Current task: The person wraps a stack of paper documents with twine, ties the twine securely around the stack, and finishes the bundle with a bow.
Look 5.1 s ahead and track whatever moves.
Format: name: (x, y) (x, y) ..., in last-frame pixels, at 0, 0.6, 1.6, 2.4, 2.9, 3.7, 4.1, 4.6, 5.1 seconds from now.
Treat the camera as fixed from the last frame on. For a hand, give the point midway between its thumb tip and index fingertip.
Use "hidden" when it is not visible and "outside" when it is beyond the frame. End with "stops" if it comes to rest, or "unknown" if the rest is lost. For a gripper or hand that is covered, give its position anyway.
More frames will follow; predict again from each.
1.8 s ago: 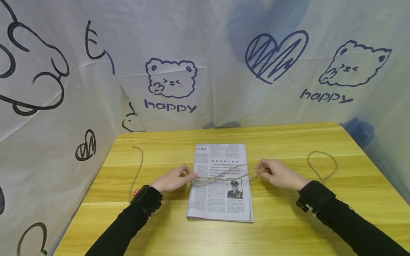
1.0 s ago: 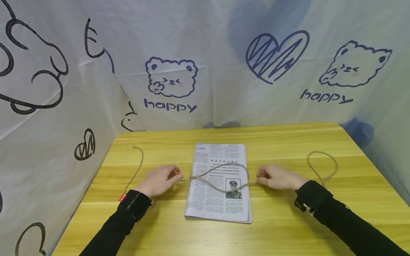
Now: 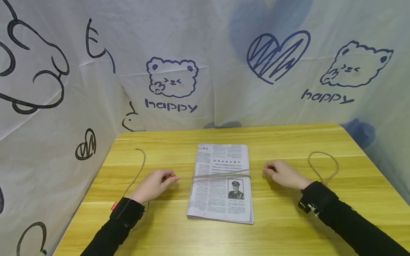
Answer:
stack of folded newspapers: (221, 181) (221, 181) (221, 181) (221, 181) (228, 185) (231, 182) stops
long brown twine: (221, 175) (222, 173) (218, 182) (220, 184) (231, 186) (239, 185) (234, 185) (229, 183) (235, 185)
left hand: (178, 178) (171, 176) (212, 123) (204, 145) (190, 165) (199, 194) (187, 184) (166, 175) (166, 175)
right hand: (259, 169) (258, 158) (225, 210) (232, 226) (260, 196) (261, 197) (262, 195) (277, 189) (274, 188)

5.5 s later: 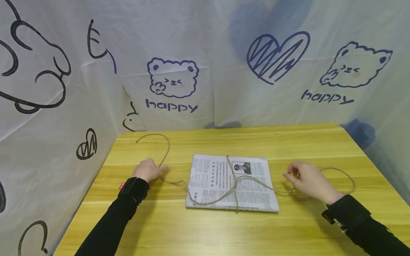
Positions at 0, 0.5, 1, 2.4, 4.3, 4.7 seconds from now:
left hand: (162, 168) (165, 168) (174, 143) (157, 139) (171, 162) (192, 177)
right hand: (279, 173) (284, 176) (283, 176) (280, 179) (273, 136) (264, 124)

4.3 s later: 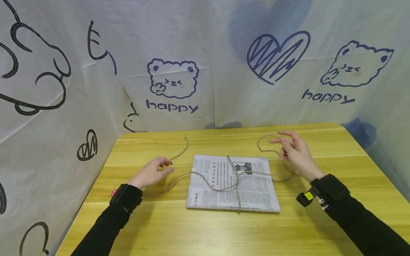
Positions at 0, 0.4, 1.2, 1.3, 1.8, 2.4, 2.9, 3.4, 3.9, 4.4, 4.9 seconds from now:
left hand: (172, 163) (192, 178) (193, 179) (193, 179) (193, 179) (193, 179) (193, 179) (193, 179) (196, 178) (202, 181) (187, 178)
right hand: (274, 136) (264, 124) (291, 162) (290, 165) (281, 153) (305, 139) (305, 167) (305, 145) (296, 148) (256, 182) (262, 187)

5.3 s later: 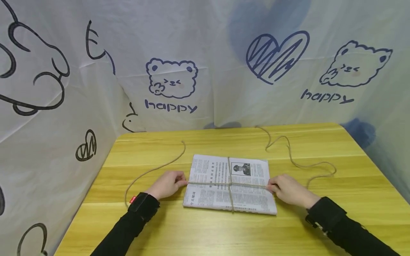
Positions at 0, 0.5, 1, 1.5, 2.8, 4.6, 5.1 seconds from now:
left hand: (186, 180) (187, 169) (191, 160) (184, 172) (196, 189) (180, 170) (172, 182)
right hand: (264, 187) (260, 179) (255, 185) (261, 186) (254, 195) (266, 166) unknown

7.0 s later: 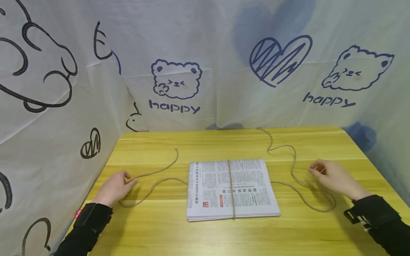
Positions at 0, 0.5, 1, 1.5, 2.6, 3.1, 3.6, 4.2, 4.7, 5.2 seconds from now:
stack of folded newspapers: (232, 189) (232, 189) (232, 189) (232, 189) (232, 188) (236, 191) (237, 191) (237, 192) (234, 197) (234, 197)
left hand: (137, 178) (127, 189) (127, 163) (147, 132) (188, 184) (183, 185) (169, 185) (168, 184) (177, 186) (139, 169)
right hand: (300, 168) (293, 179) (297, 158) (301, 151) (260, 173) (262, 176) (264, 177) (263, 178) (275, 181) (283, 175)

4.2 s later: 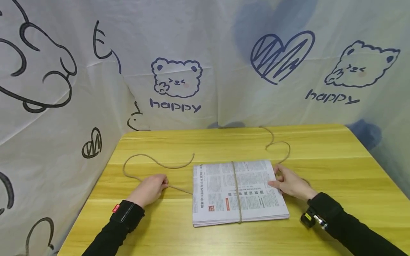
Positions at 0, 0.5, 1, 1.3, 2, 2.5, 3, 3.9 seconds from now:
left hand: (169, 183) (179, 185) (140, 168) (136, 175) (205, 127) (211, 147) (182, 153) (235, 156)
right hand: (265, 177) (277, 180) (285, 174) (282, 170) (285, 153) (284, 150) unknown

